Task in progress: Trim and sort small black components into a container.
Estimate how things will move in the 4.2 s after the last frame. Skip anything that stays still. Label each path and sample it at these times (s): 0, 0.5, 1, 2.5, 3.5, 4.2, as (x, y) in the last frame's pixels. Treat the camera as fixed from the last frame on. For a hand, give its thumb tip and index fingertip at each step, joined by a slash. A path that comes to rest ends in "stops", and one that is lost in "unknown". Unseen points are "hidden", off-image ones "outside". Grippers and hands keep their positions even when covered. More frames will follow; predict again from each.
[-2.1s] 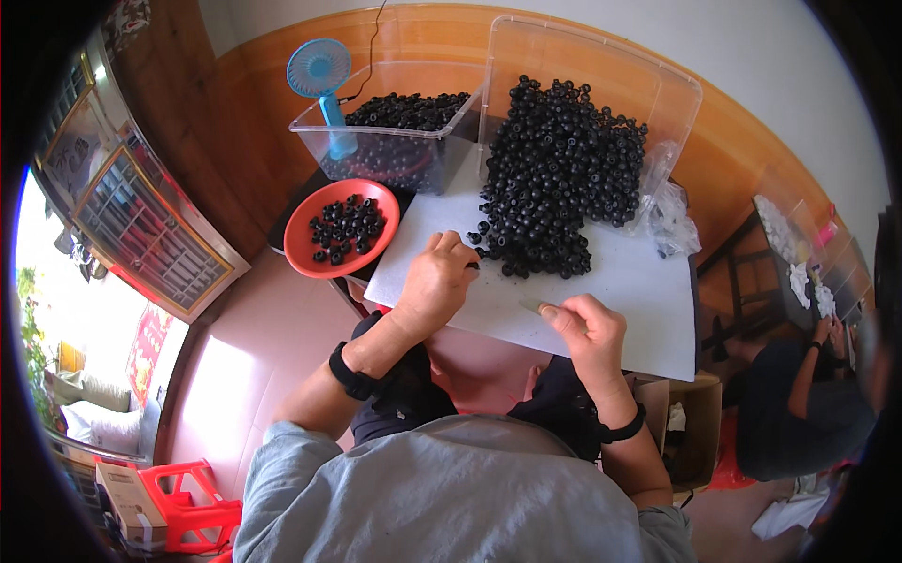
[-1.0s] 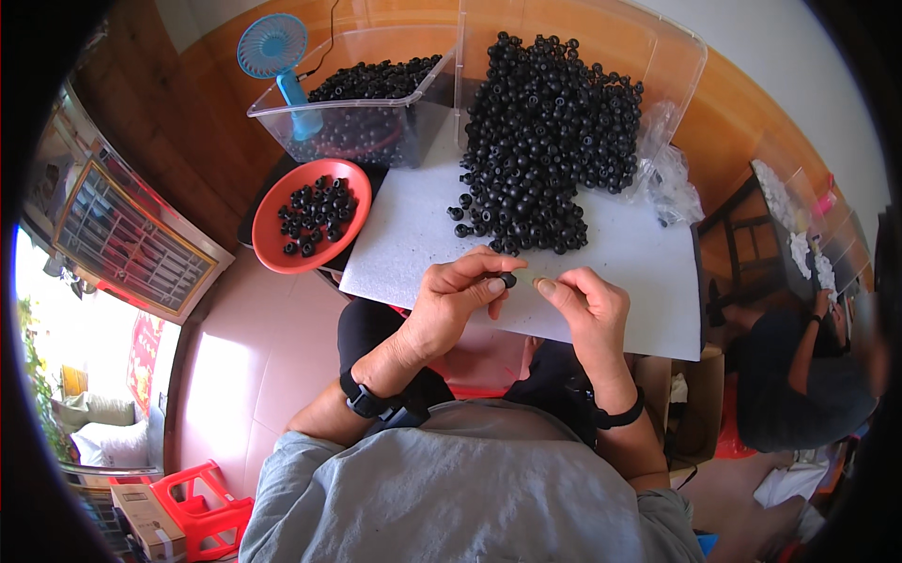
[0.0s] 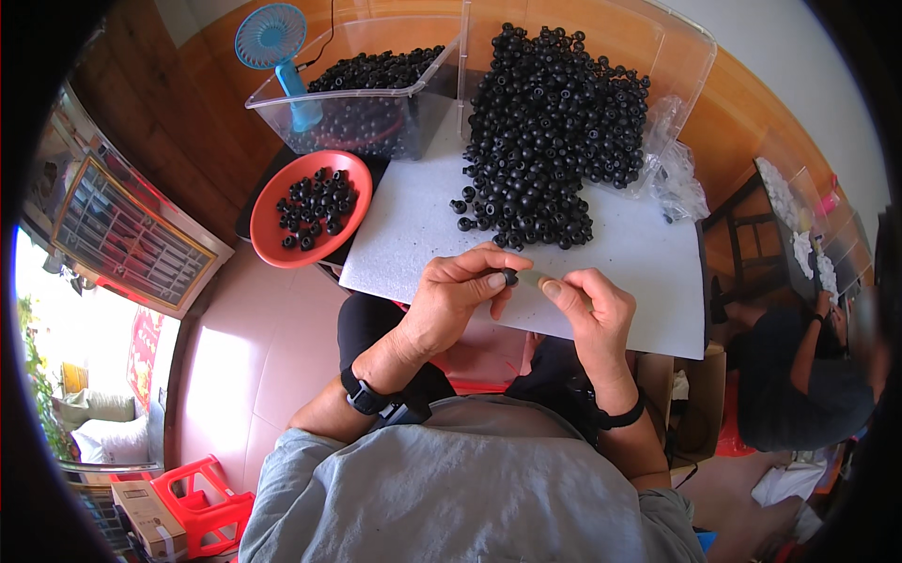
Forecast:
small knife blade: (533, 279) (530, 281) (536, 276) (525, 288) (512, 297) (509, 298)
small black plastic bead: (507, 277) (505, 278) (509, 276) (486, 268) hidden hidden
left hand: (506, 279)/(527, 264) (504, 279)/(522, 268) (504, 278)/(524, 263) (478, 269)/(495, 253) (493, 269)/(495, 214) (425, 246)/(431, 234)
right hand: (548, 282)/(564, 289) (546, 283)/(561, 290) (550, 279)/(567, 284) (542, 290)/(562, 297) (530, 298)/(554, 305) (531, 298)/(555, 304)

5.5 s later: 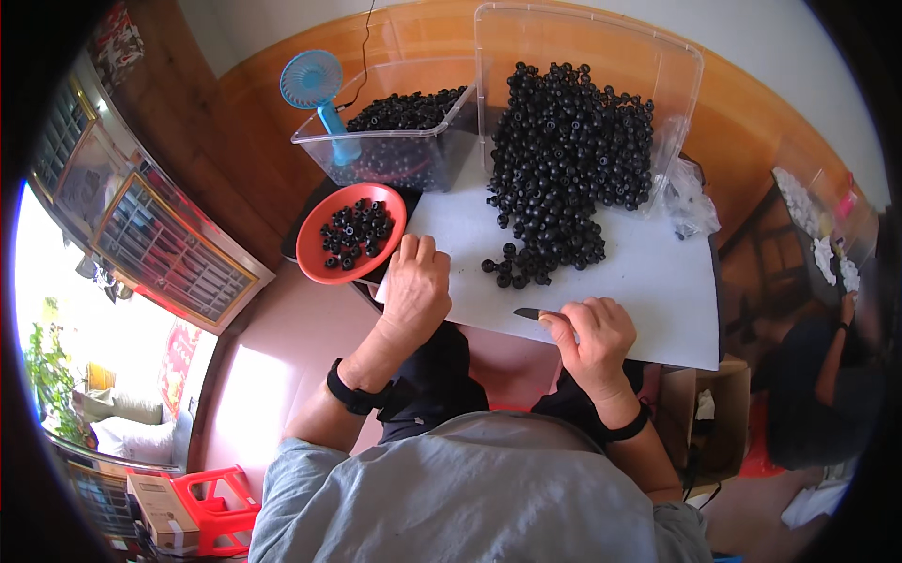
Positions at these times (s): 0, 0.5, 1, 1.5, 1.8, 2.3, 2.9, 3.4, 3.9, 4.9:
small knife blade: (530, 314) (530, 312) (561, 296) (570, 287) (561, 295) (551, 295) (546, 297) (549, 303) (555, 302) (528, 291)
small black plastic bead: hidden hidden (524, 309) (540, 291) (538, 295) (534, 299) (532, 300) (530, 299) (538, 304) (510, 301)
left hand: (447, 271)/(441, 267) (433, 264)/(431, 259) (519, 317)/(528, 301) (535, 291)/(547, 282) (532, 291)/(548, 280) (530, 305)/(548, 283) (530, 302)/(549, 285) (527, 301)/(545, 284) (536, 308)/(554, 290) (505, 300)/(521, 275)
right hand: (549, 313)/(570, 318) (547, 313)/(568, 318) (575, 302)/(589, 305) (582, 289)/(594, 300) (575, 296)/(590, 308) (567, 294)/(586, 309) (562, 298)/(583, 312) (563, 304)/(584, 314) (569, 301)/(591, 315) (541, 296)/(568, 304)

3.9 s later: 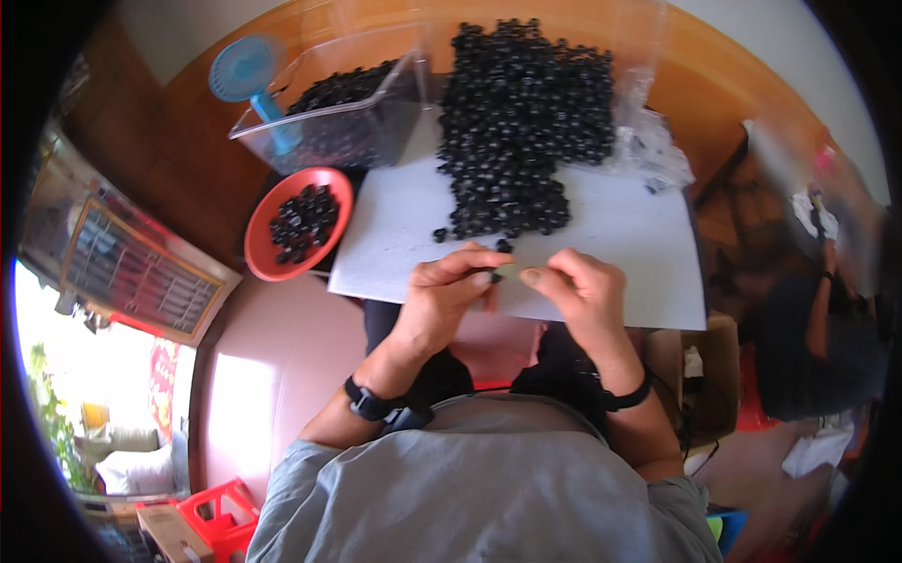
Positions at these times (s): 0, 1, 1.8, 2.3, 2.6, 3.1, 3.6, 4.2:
small knife blade: (512, 272) (480, 263) (482, 266) (480, 268) (478, 270) (481, 269) (485, 269) (500, 271)
small black plastic bead: (492, 276) (462, 276) (460, 275) (461, 278) (461, 279) (462, 278) (467, 277) (484, 282)
left hand: (490, 281)/(508, 259) (457, 276)/(471, 247) (456, 281)/(467, 251) (457, 283)/(467, 252) (458, 286)/(468, 253) (459, 285)/(468, 252) (463, 286)/(473, 253) (479, 286)/(494, 257)
right hand: (526, 269)/(552, 281) (496, 267)/(526, 272) (498, 270)/(524, 275) (495, 274)/(522, 277) (495, 274)/(522, 277) (496, 275)/(523, 278) (499, 275)/(525, 277) (514, 273)/(547, 283)

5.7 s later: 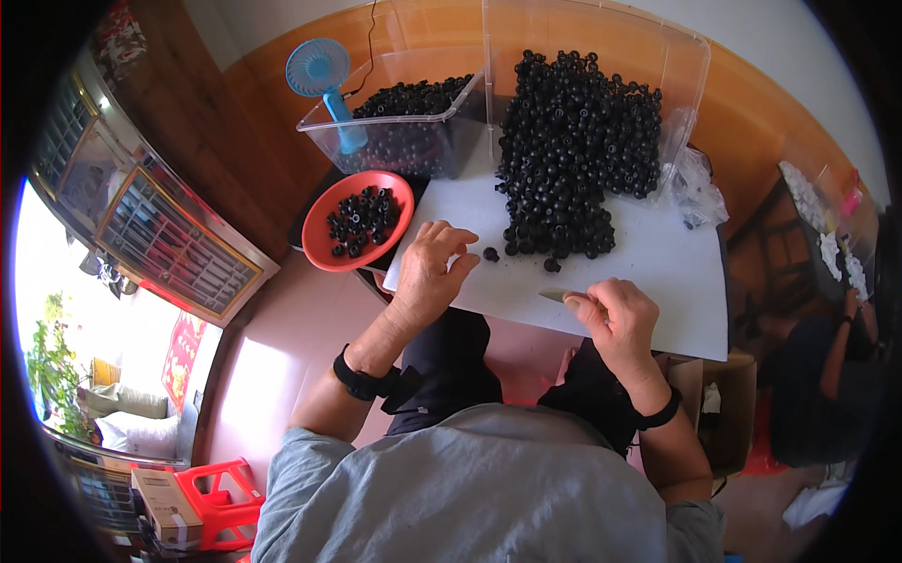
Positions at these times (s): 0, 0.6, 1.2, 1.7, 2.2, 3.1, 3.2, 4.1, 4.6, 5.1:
small knife blade: (554, 296) (550, 297) (560, 307) (592, 275) (565, 278) (557, 295) (565, 287) (561, 288) (595, 283) (593, 287)
small black plastic bead: (490, 255) (487, 246) (479, 240) (531, 269) (539, 277) (538, 282) (539, 283) (530, 285) hidden hidden
left hand: (473, 260)/(476, 245) (481, 251)/(480, 244) (473, 245)/(476, 238) (524, 265)/(540, 257) (535, 281)/(552, 263) (535, 287)/(553, 272) (535, 287)/(554, 269) (528, 290)/(545, 271) (439, 240)/(439, 225) (536, 266)/(530, 260)
right hand: (571, 296)/(592, 304) (568, 298)/(593, 307) (584, 311)/(596, 311) (614, 291)/(610, 276) (585, 285)/(588, 287) (574, 295)/(583, 300) (580, 290)/(590, 299) (584, 292)/(593, 302) (613, 288)/(623, 302) (612, 291)/(620, 302)

